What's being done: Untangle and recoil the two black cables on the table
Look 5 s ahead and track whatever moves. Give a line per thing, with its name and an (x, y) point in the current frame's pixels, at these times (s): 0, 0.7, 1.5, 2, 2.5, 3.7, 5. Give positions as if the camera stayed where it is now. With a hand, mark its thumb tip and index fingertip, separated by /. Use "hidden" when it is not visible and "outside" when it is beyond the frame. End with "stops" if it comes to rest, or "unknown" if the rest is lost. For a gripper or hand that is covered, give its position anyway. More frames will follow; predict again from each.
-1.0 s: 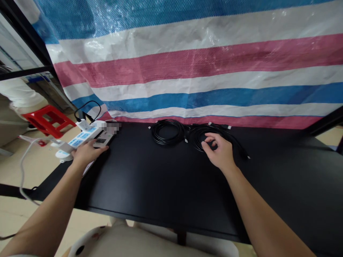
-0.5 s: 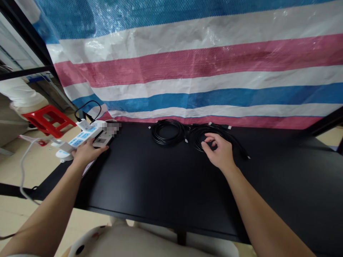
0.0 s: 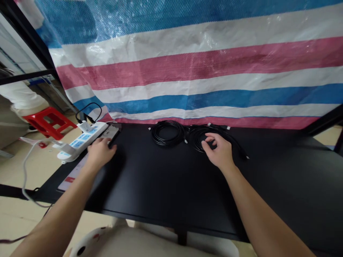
black coiled cable: (212, 138) (211, 139) (193, 119) (210, 124) (204, 127) (207, 135) (165, 129)
left hand: (118, 143)/(118, 142) (181, 137)/(179, 132) (148, 119)/(154, 128) (136, 125)/(135, 126) (158, 116)/(158, 130) (180, 134)/(182, 136) (169, 139)/(165, 131)
right hand: (204, 140)/(204, 135) (227, 134)/(227, 137) (229, 140)/(230, 140) (304, 134)/(287, 147) (230, 133)/(243, 135) (208, 138)/(218, 146) (175, 129)/(177, 124)

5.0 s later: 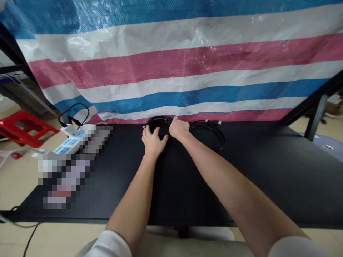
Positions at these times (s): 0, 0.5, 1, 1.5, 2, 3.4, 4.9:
black coiled cable: (161, 127) (168, 132) stops
black coiled cable: (206, 136) (206, 136) (206, 136) (204, 135) (206, 137) (204, 124) (202, 134)
left hand: (165, 137)/(160, 129) (167, 140)/(175, 137) (173, 142)/(173, 134) (181, 138)/(173, 123) (184, 137)/(186, 136) (134, 117)/(139, 123) (195, 137)/(187, 142)
right hand: (170, 127)/(171, 121) (205, 126)/(201, 126) (215, 135)/(220, 134) (217, 126)/(217, 127) (227, 123)/(220, 128) (242, 119)/(252, 125) (219, 135)/(213, 137)

